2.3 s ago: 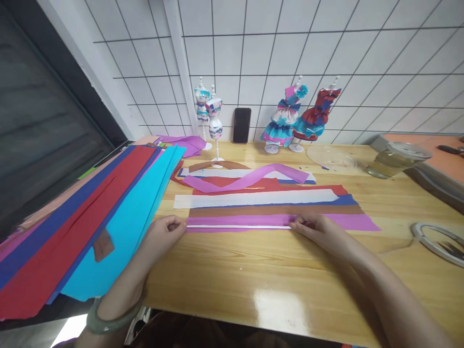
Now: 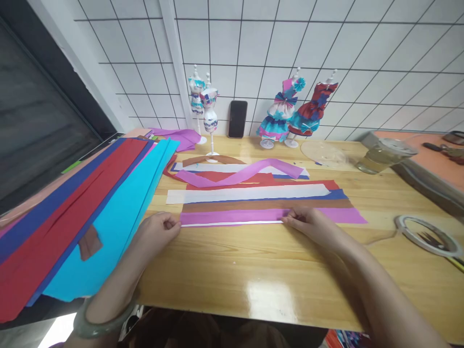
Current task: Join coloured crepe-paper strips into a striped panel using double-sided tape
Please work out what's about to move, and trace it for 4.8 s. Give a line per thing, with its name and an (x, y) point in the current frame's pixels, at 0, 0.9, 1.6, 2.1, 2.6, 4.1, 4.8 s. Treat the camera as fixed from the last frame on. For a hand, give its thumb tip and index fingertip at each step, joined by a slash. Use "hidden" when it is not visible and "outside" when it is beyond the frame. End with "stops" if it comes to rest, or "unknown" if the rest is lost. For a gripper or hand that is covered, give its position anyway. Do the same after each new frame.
white double-sided tape strip with backing: (233, 223) (234, 223) (233, 223) (241, 223) (241, 224) (279, 221) (276, 219)
left hand: (178, 225)/(173, 232) (179, 224)/(172, 232) (176, 224)/(170, 230) (238, 237)/(239, 219) (299, 263)/(281, 221) (287, 252)/(276, 221) (284, 251)/(276, 221)
right hand: (283, 219)/(285, 225) (283, 219)/(287, 227) (283, 219)/(289, 228) (283, 220)/(289, 227) (285, 218)/(292, 227) (368, 250)/(355, 245) (393, 232)/(374, 222)

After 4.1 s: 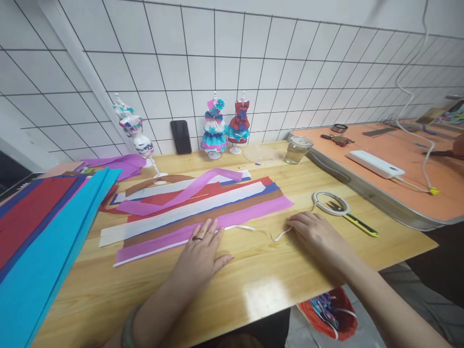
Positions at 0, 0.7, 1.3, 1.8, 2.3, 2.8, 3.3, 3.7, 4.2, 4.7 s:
left hand: (232, 258)/(223, 229) (231, 257)/(224, 229) (229, 257)/(225, 229) (229, 257)/(224, 230) (229, 257)/(224, 229) (230, 256)/(224, 228) (226, 257)/(224, 231) (235, 247)/(233, 234) (232, 245)/(234, 232) (227, 243)/(233, 235)
right hand: (293, 231)/(287, 229) (305, 211)/(296, 205) (304, 212)/(297, 212) (300, 205)/(298, 207) (296, 202)/(298, 209) stops

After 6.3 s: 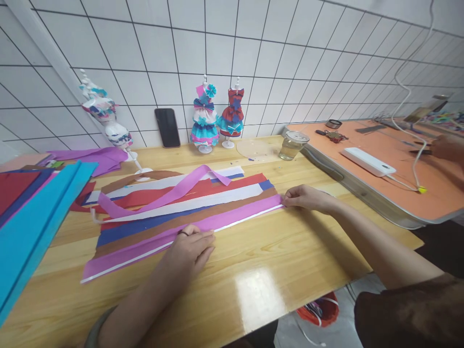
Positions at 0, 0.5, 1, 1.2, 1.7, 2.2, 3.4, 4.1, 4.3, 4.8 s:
left hand: (212, 247)/(221, 241) (211, 247)/(221, 239) (210, 247)/(221, 240) (210, 248)/(221, 240) (210, 247)/(221, 240) (211, 247)/(221, 242) (211, 250)/(218, 252) (105, 339)/(110, 284) (94, 339)/(102, 286) (79, 340)/(94, 291)
right hand: (284, 203)/(289, 208) (282, 203)/(289, 207) (284, 204)/(288, 206) (284, 205)/(289, 207) (283, 206)/(289, 207) (284, 206)/(292, 202) (287, 203)/(297, 208) (261, 211)/(260, 203) (175, 279)/(168, 255) (149, 294)/(136, 269)

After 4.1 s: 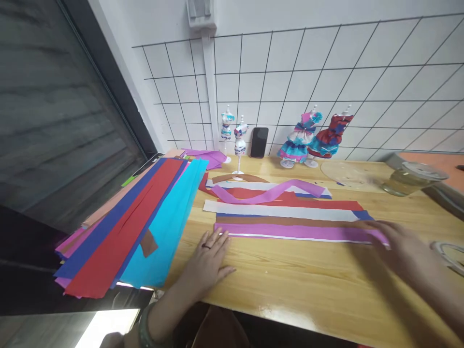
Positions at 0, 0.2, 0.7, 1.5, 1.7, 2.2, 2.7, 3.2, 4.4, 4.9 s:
left hand: (234, 270)/(233, 239) (227, 266)/(227, 239) (221, 262)/(226, 239) (241, 259)/(241, 225) (237, 257)/(240, 226) (236, 256)/(240, 227) unknown
right hand: (366, 235)/(358, 228) (279, 256)/(271, 237) (260, 257)/(251, 237) (269, 249)/(272, 222) (293, 249)/(298, 223) (336, 247)/(350, 230) (310, 251)/(313, 226) (310, 246)/(317, 225) (231, 246)/(234, 219) (284, 250)/(287, 224)

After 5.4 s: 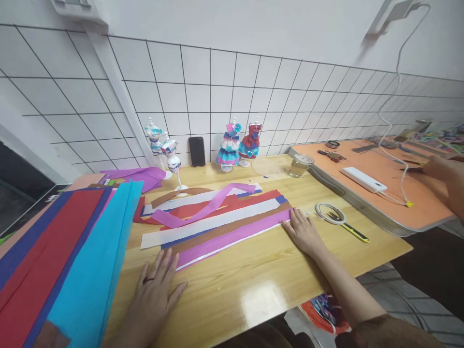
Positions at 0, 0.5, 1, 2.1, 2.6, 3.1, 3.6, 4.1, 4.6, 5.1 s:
left hand: (181, 283)/(178, 256) (183, 284)/(180, 257) (169, 304)/(168, 273) (137, 307)/(145, 278) (138, 308)/(149, 281) (139, 309)/(153, 285) (141, 308)/(156, 285) (156, 284)/(163, 287) stops
right hand: (283, 224)/(291, 211) (286, 224)/(290, 212) (281, 228)/(285, 213) (161, 282)/(164, 285) (165, 277)/(166, 282) (165, 277)/(164, 286) (166, 277)/(164, 285) (168, 277)/(166, 287) stops

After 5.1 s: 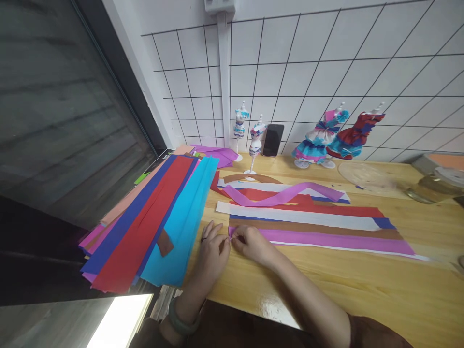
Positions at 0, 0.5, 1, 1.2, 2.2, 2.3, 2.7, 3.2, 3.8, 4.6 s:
white double-sided tape strip with backing: (310, 246) (310, 246) (310, 246) (310, 247) (314, 247) (320, 248) (320, 247) (330, 247) (328, 246) (324, 244)
left hand: (225, 240)/(230, 244) (225, 240)/(230, 244) (225, 240)/(228, 243) (219, 240)/(222, 236) (215, 250)/(231, 241) (215, 250)/(231, 242) (215, 248)/(231, 240) (216, 245)/(230, 240) (220, 244)/(226, 243) (216, 246)/(222, 240)
right hand: (237, 240)/(236, 247) (237, 240)/(237, 246) (251, 240)/(249, 246) (251, 241)/(249, 248) (276, 242)/(276, 250) (283, 243)/(284, 250) (355, 253)/(349, 254) (385, 258)/(381, 257) unknown

